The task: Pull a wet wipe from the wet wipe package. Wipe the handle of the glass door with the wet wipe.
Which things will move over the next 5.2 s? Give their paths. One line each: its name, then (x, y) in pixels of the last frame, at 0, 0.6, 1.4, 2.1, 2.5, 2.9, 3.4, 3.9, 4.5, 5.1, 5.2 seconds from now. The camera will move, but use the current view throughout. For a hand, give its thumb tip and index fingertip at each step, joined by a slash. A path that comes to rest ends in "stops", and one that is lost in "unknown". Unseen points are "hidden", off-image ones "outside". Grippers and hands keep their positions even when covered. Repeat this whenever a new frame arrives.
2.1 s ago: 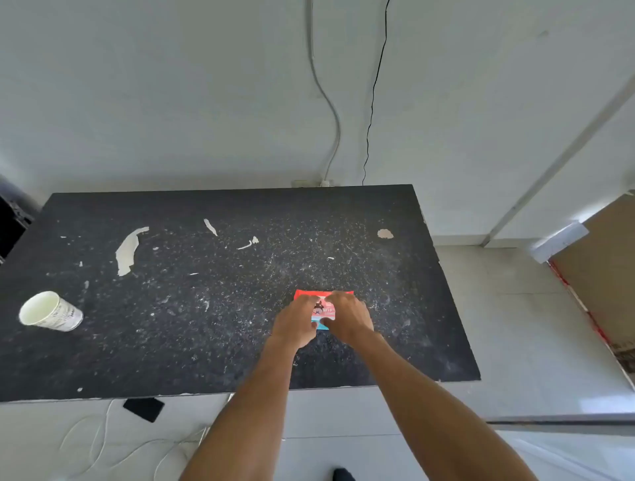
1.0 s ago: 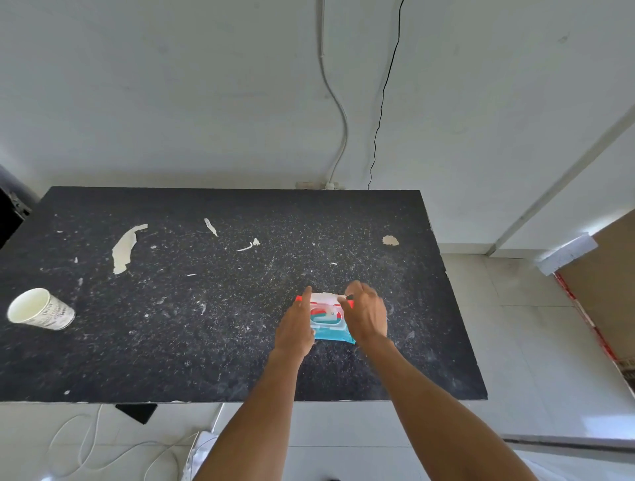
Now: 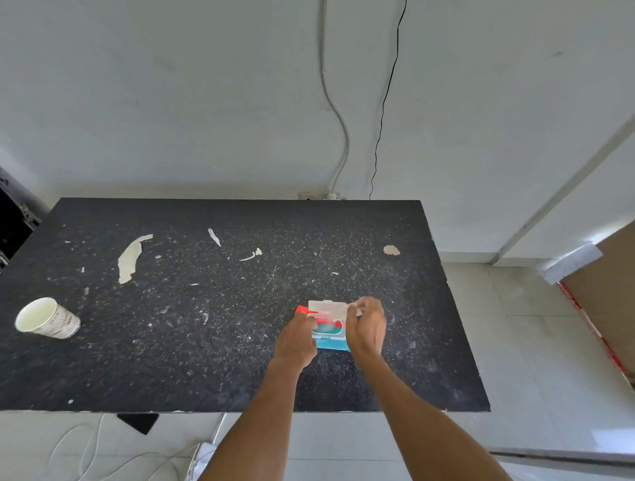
red and blue wet wipe package: (326, 328) (328, 328) (326, 324) (337, 315) stops
white wet wipe: (355, 309) (340, 358) (343, 362) (372, 297) outside hidden hidden hidden hidden hidden hidden
left hand: (313, 334)/(317, 317) (311, 341)/(320, 319) (305, 337)/(304, 308) (270, 246)/(284, 206) (520, 54)/outside unknown
right hand: (355, 305)/(352, 307) (341, 323)/(337, 323) (343, 330)/(344, 316) (391, 259)/(387, 225) outside unknown

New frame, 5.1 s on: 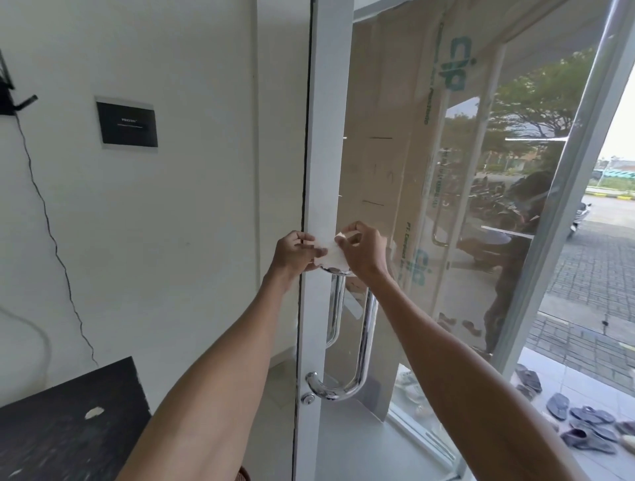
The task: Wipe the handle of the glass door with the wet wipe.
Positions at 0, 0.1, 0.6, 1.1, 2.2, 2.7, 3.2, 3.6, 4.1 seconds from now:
white wet wipe: (331, 255) (328, 258) (325, 263) (320, 261) (319, 258) (336, 268) (335, 265) (334, 268) (354, 268)
left hand: (326, 248)/(314, 243) (322, 255)/(309, 245) (318, 256)/(321, 255) (311, 248)/(302, 233) (316, 237)/(307, 230) (316, 237)/(310, 232) (316, 236)/(309, 232) stops
right hand: (338, 239)/(341, 235) (337, 245)/(341, 237) (328, 261)/(335, 267) (324, 266)/(321, 261) (337, 268)/(325, 265) (344, 283)/(342, 268) (343, 270)/(339, 263) (343, 274)/(341, 272) (358, 278)/(355, 259)

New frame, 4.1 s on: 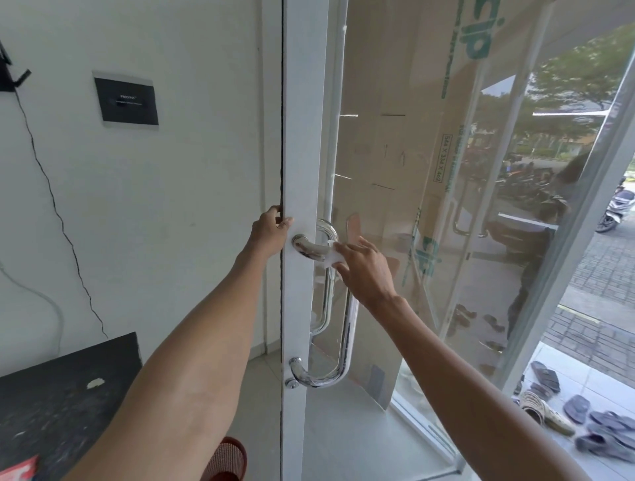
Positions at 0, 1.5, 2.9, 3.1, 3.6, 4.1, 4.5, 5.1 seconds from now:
white wet wipe: (333, 256) (336, 257) (346, 272) (344, 300) (344, 295) (347, 295) (347, 304) (353, 303)
left hand: (290, 217)/(285, 212) (288, 222)/(280, 211) (305, 254)/(310, 241) stops
right hand: (337, 268)/(335, 246) (338, 271)/(338, 248) (338, 274)/(348, 278) (337, 303)/(345, 309) (338, 299)/(345, 307) (342, 293)/(350, 302) (340, 303)/(347, 310) (350, 304)/(352, 304)

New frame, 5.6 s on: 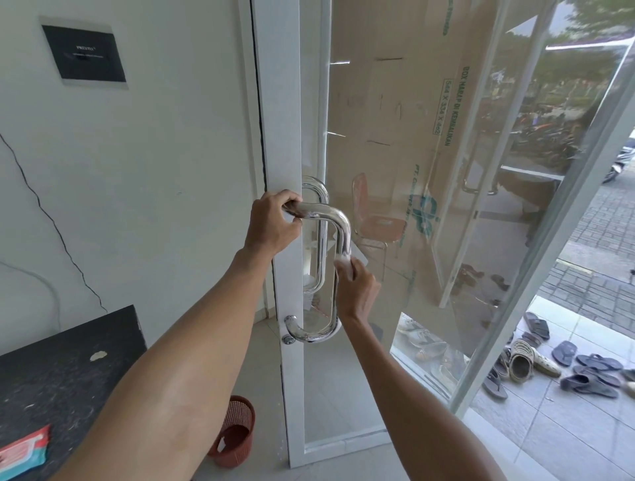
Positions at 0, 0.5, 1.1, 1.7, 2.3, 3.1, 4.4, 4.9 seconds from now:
white wet wipe: (343, 261) (338, 287) (340, 299) (333, 306) (329, 326) (340, 221) (325, 208) (302, 208)
left hand: (296, 221)/(301, 202) (294, 220)/(300, 203) (296, 222)/(301, 205) (293, 219)/(296, 201) (295, 221)/(299, 201) (295, 220)/(300, 201) (317, 211)/(323, 189) (291, 221)/(298, 196)
right hand: (339, 262)/(341, 274) (333, 280)/(339, 290) (336, 299)/(336, 311) (329, 308)/(334, 307) (326, 324)/(326, 325) (329, 225)/(330, 214) (327, 216)/(338, 194) (329, 246)/(340, 240)

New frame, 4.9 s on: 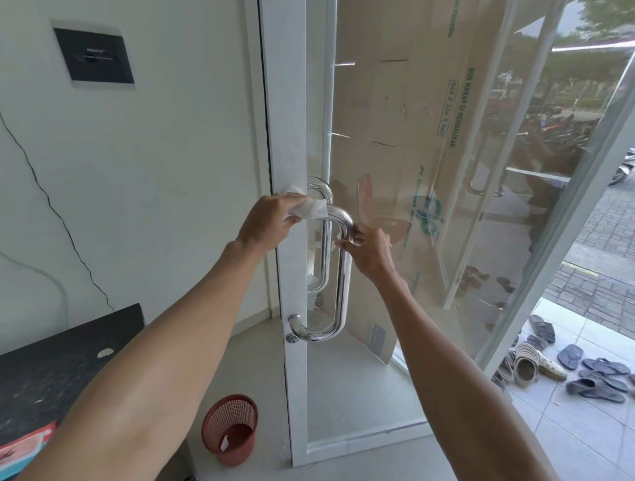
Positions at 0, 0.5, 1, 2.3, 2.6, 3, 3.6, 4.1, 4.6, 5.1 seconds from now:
white wet wipe: (309, 208) (330, 210) (285, 192) (287, 213) (280, 206) (307, 196) (288, 189) (336, 216) (343, 240) (331, 266)
left hand: (298, 222)/(305, 196) (318, 225)/(321, 198) (282, 211)/(281, 195) (287, 215)/(292, 212) (279, 203)/(285, 204) (269, 188)/(295, 195) (295, 192)/(296, 212) (315, 200)/(315, 198) (335, 226)/(350, 200) (306, 223)/(310, 210)
right hand: (334, 246)/(345, 241) (333, 242)/(345, 242) (333, 241)/(344, 240) (334, 240)/(345, 239) (334, 240)/(346, 239) (336, 243)/(347, 242) (336, 241)/(349, 244) (338, 245)/(348, 244) (345, 223)/(350, 205) (333, 260)/(345, 262)

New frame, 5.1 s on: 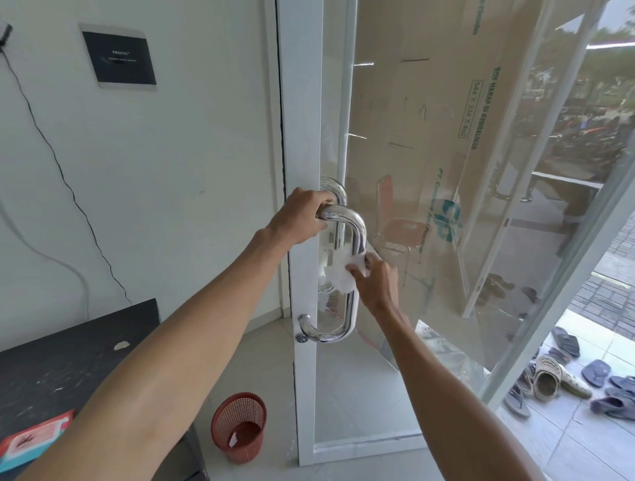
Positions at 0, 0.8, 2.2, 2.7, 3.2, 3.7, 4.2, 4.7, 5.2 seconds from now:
white wet wipe: (344, 271) (344, 265) (339, 302) (337, 295) (338, 270) (336, 302) (333, 321) stops
left hand: (321, 226)/(325, 213) (323, 225)/(326, 210) (332, 222)/(335, 200) (324, 217)/(330, 198) (323, 215)/(329, 197) (323, 213)/(330, 196) (319, 217)/(329, 193) (314, 314)/(325, 310) (342, 339)/(347, 315)
right hand: (347, 265)/(359, 267) (345, 259)/(357, 268) (342, 290)/(351, 291) (340, 290)/(348, 299) (342, 264)/(352, 274) (339, 297)/(345, 298) (333, 318)/(336, 330) (332, 319)/(339, 337) (344, 318)/(340, 322)

